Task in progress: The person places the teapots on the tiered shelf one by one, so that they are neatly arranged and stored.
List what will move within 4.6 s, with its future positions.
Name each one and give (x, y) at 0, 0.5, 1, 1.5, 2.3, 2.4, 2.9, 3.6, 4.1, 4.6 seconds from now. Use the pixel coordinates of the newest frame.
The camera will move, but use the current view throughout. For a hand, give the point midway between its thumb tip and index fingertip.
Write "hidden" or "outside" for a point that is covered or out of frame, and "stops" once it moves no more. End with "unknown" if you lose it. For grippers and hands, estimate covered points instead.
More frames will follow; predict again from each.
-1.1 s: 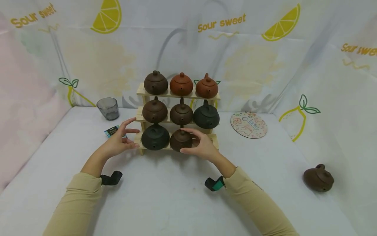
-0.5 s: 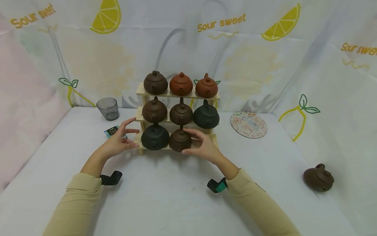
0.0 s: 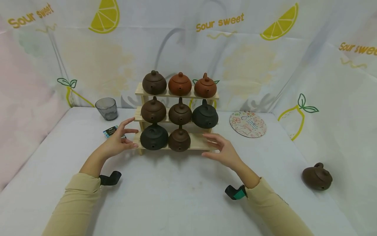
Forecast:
dark brown clay teapot: (317, 178) (317, 178) (317, 178) (317, 178) (317, 178) (317, 178) (317, 178) (299, 173) (273, 161) (248, 154)
right hand: (200, 145) (223, 145) (260, 146) (288, 154) (317, 163) (319, 164) (309, 167) (293, 166) (269, 157) (244, 152)

